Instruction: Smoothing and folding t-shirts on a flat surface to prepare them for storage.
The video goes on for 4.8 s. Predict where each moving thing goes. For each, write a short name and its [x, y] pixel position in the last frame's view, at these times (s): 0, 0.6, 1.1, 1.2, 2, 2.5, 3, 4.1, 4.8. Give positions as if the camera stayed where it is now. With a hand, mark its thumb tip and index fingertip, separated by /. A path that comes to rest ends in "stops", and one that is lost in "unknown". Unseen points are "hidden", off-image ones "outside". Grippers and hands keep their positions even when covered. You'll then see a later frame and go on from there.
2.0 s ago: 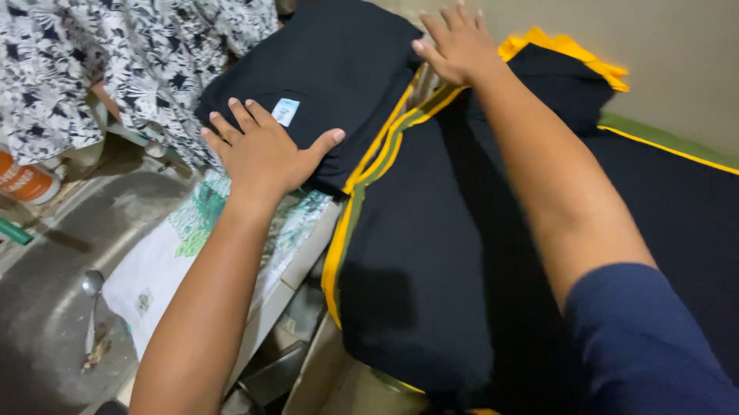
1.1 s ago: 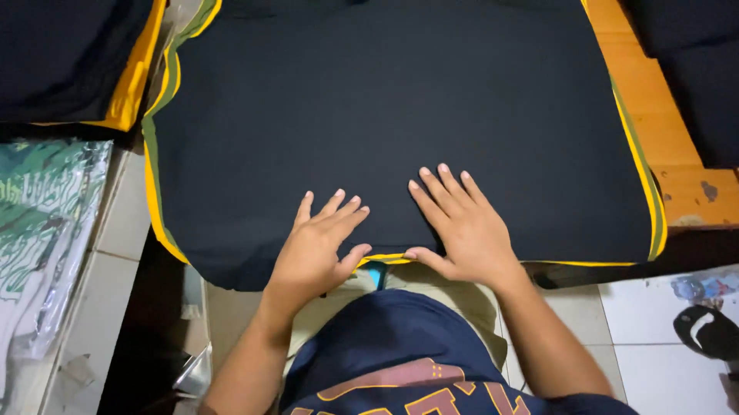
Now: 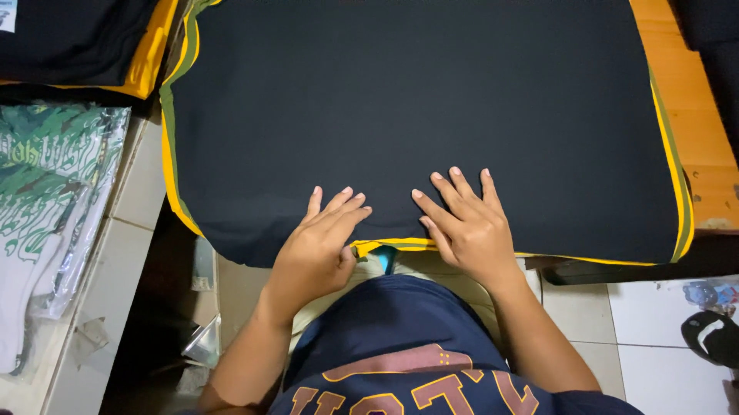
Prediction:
black t-shirt: [418, 115] [419, 109] [426, 102] [426, 108] [434, 86] [439, 77] [435, 73] [424, 69] [415, 70]
left hand: [346, 245]/[368, 210] [337, 236]/[338, 230] [327, 215]/[318, 201] [290, 235]/[295, 217] [219, 31]/[213, 12] [339, 38]/[350, 26] [405, 64]/[391, 58] [400, 59]/[395, 47] [361, 83]/[361, 69]
right hand: [423, 213]/[414, 194] [404, 234]/[408, 184] [412, 219]/[401, 182] [463, 224]/[444, 185] [704, 144]/[704, 129] [644, 115]/[653, 88] [654, 102]/[657, 75] [636, 103]/[650, 71] [569, 133]/[591, 89]

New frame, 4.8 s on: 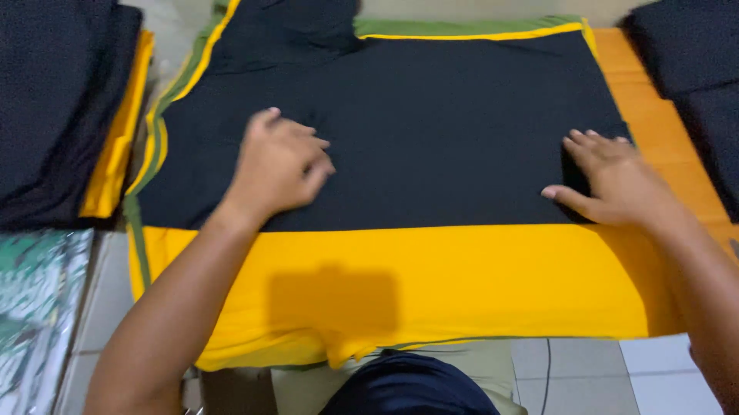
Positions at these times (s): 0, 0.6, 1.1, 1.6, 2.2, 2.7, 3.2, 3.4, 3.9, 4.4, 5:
black t-shirt: [387, 133] [393, 143] [366, 136] [352, 139] [350, 135] [350, 138] [354, 138] [357, 138] [351, 138] [351, 140] [364, 140]
left hand: [327, 170]/[326, 153] [185, 173]/[158, 179] [170, 184]/[132, 198] [140, 205]/[119, 210] [140, 207]/[119, 211] [145, 208]/[120, 212] [142, 208]/[119, 212] [141, 207]/[119, 212] [161, 242]/[132, 228] [193, 234]/[176, 216] [196, 215]/[186, 192]
right hand: [550, 189]/[566, 141] [280, 106]/[298, 83] [284, 105]/[265, 84] [271, 93]/[251, 89] [282, 101]/[258, 86] [268, 93]/[238, 89] [293, 105]/[265, 84] [301, 110]/[283, 80] [243, 128]/[219, 84] [238, 107]/[228, 70] [251, 97]/[241, 91]

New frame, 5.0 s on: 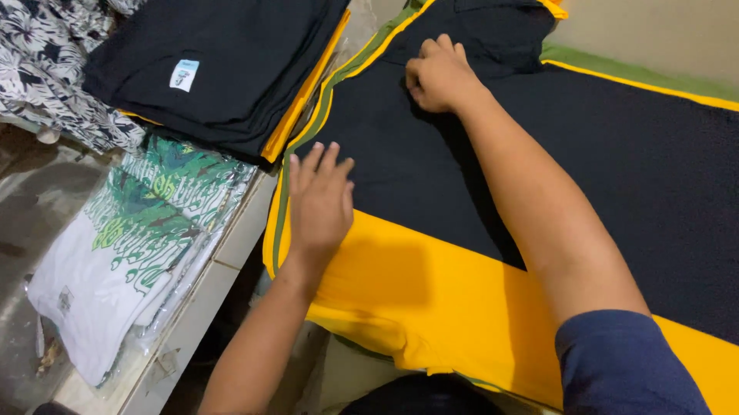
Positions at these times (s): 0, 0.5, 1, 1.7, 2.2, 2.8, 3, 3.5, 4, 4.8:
black t-shirt: [525, 167] [530, 162] [533, 166] [532, 173] [528, 164] [531, 164] [535, 163] [532, 165] [536, 166] [548, 164]
left hand: [349, 184]/[350, 161] [329, 145]/[319, 147] [395, 201]/[399, 164] [338, 181]/[331, 181] [314, 178]/[323, 170] [329, 174]/[323, 170] [331, 173]/[322, 174] [328, 178]/[321, 180] [341, 197]/[334, 192] [430, 208]/[406, 163]
right hand: [421, 89]/[415, 82] [420, 78]/[422, 74] [426, 67]/[427, 56] [471, 164]/[477, 159] [469, 228]/[475, 224] [472, 232]/[478, 232] [474, 234]/[476, 232] [469, 242]/[475, 237] [475, 242]/[480, 224] [479, 173]/[480, 128]

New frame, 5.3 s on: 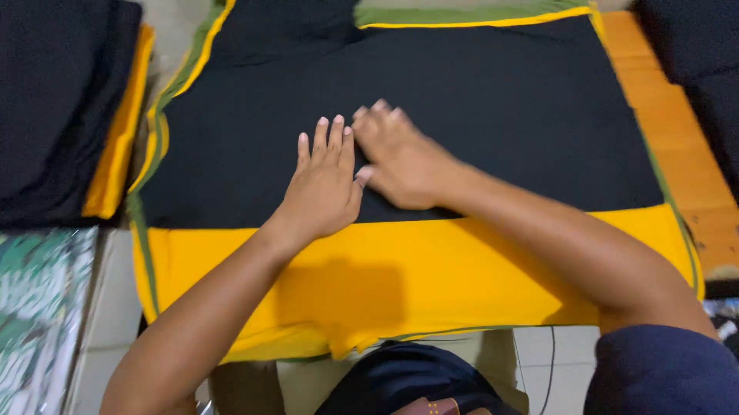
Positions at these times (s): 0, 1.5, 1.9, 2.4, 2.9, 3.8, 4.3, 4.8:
black t-shirt: [404, 124] [406, 130] [402, 120] [400, 120] [407, 123] [394, 139] [393, 137] [391, 132]
left hand: [356, 183]/[346, 134] [466, 128]/[463, 118] [498, 180]/[483, 125] [497, 187]/[467, 130] [492, 191]/[458, 135] [319, 18]/outside outside outside
right hand: [368, 169]/[360, 118] [637, 117]/[666, 98] [632, 137]/[671, 99] [585, 176]/[602, 114] [613, 152]/[645, 89] [456, 59]/[462, 35] [456, 48]/[471, 37] [471, 39]/[473, 28]

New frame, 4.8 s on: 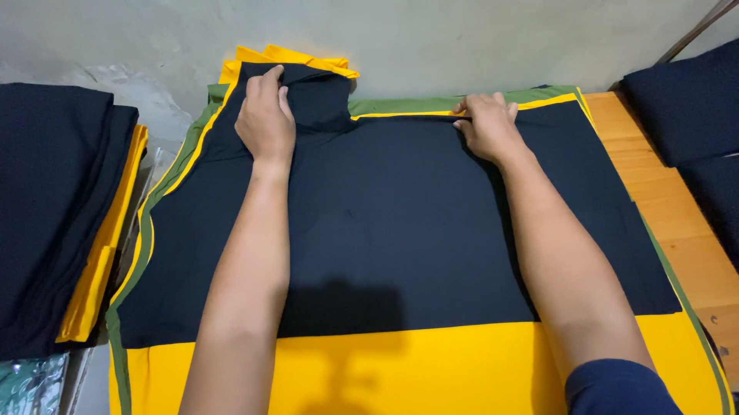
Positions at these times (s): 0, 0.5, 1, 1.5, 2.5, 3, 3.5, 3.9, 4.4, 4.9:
black t-shirt: [387, 217] [386, 219] [391, 221] [399, 268] [401, 272] [399, 274] [393, 282] [380, 294] [399, 289] [393, 283]
left hand: [283, 92]/[279, 68] [262, 80]/[263, 69] [262, 109]/[257, 103] [207, 228]/[196, 227] [210, 246]/[218, 243] [189, 254]/[193, 258] [188, 269]/[183, 278] [243, 292]/[218, 293] [189, 271]/[200, 269] [157, 243]/[159, 213]
right hand: [462, 124]/[462, 114] [463, 125]/[467, 121] [506, 132]/[506, 124] [578, 189]/[585, 177] [617, 213]/[615, 196] [634, 234]/[631, 222] [635, 251]/[629, 240] [529, 289]/[532, 237] [300, 314]/[272, 289] [305, 329]/[277, 322]

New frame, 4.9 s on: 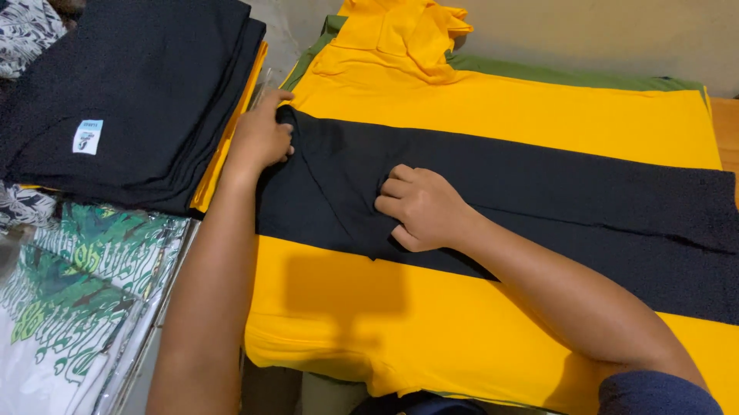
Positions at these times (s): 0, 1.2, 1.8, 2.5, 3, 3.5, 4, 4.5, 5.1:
black t-shirt: [479, 205] [478, 205] [470, 207] [476, 202] [485, 205] [486, 207] [474, 203] [461, 200] [473, 195]
left hand: [285, 128]/[290, 104] [285, 119]/[284, 111] [350, 240]/[347, 227] [272, 133]/[272, 115] [283, 107]/[283, 109] [338, 144]/[322, 119] [423, 236]/[417, 201] [418, 199]/[419, 196] [471, 222]/[469, 184]
right hand: [400, 217]/[378, 206] [415, 202]/[395, 181] [422, 186]/[426, 195] [357, 258]/[355, 242] [356, 242]/[361, 241] [356, 265]/[361, 242] [493, 218]/[492, 197] [680, 211]/[673, 192] outside

